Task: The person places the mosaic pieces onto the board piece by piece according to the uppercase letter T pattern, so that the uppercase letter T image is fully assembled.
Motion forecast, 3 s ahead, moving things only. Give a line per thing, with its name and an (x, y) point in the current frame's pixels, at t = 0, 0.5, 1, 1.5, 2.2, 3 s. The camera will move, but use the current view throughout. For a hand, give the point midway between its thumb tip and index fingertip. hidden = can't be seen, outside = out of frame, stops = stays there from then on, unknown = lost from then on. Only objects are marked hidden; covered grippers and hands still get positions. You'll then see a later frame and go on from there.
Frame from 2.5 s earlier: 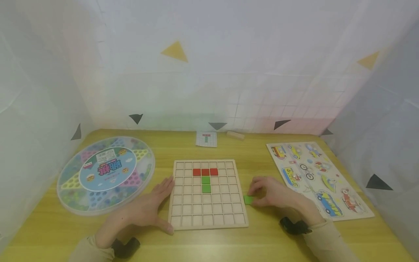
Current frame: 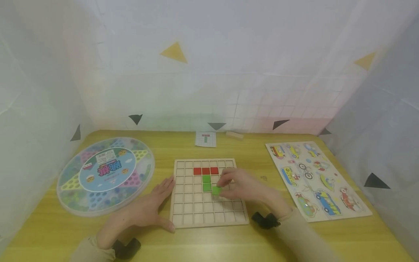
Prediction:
green square mosaic tile: (216, 191) (208, 193) (207, 195) (207, 196) (207, 196) hidden
right hand: (222, 193) (214, 194) stops

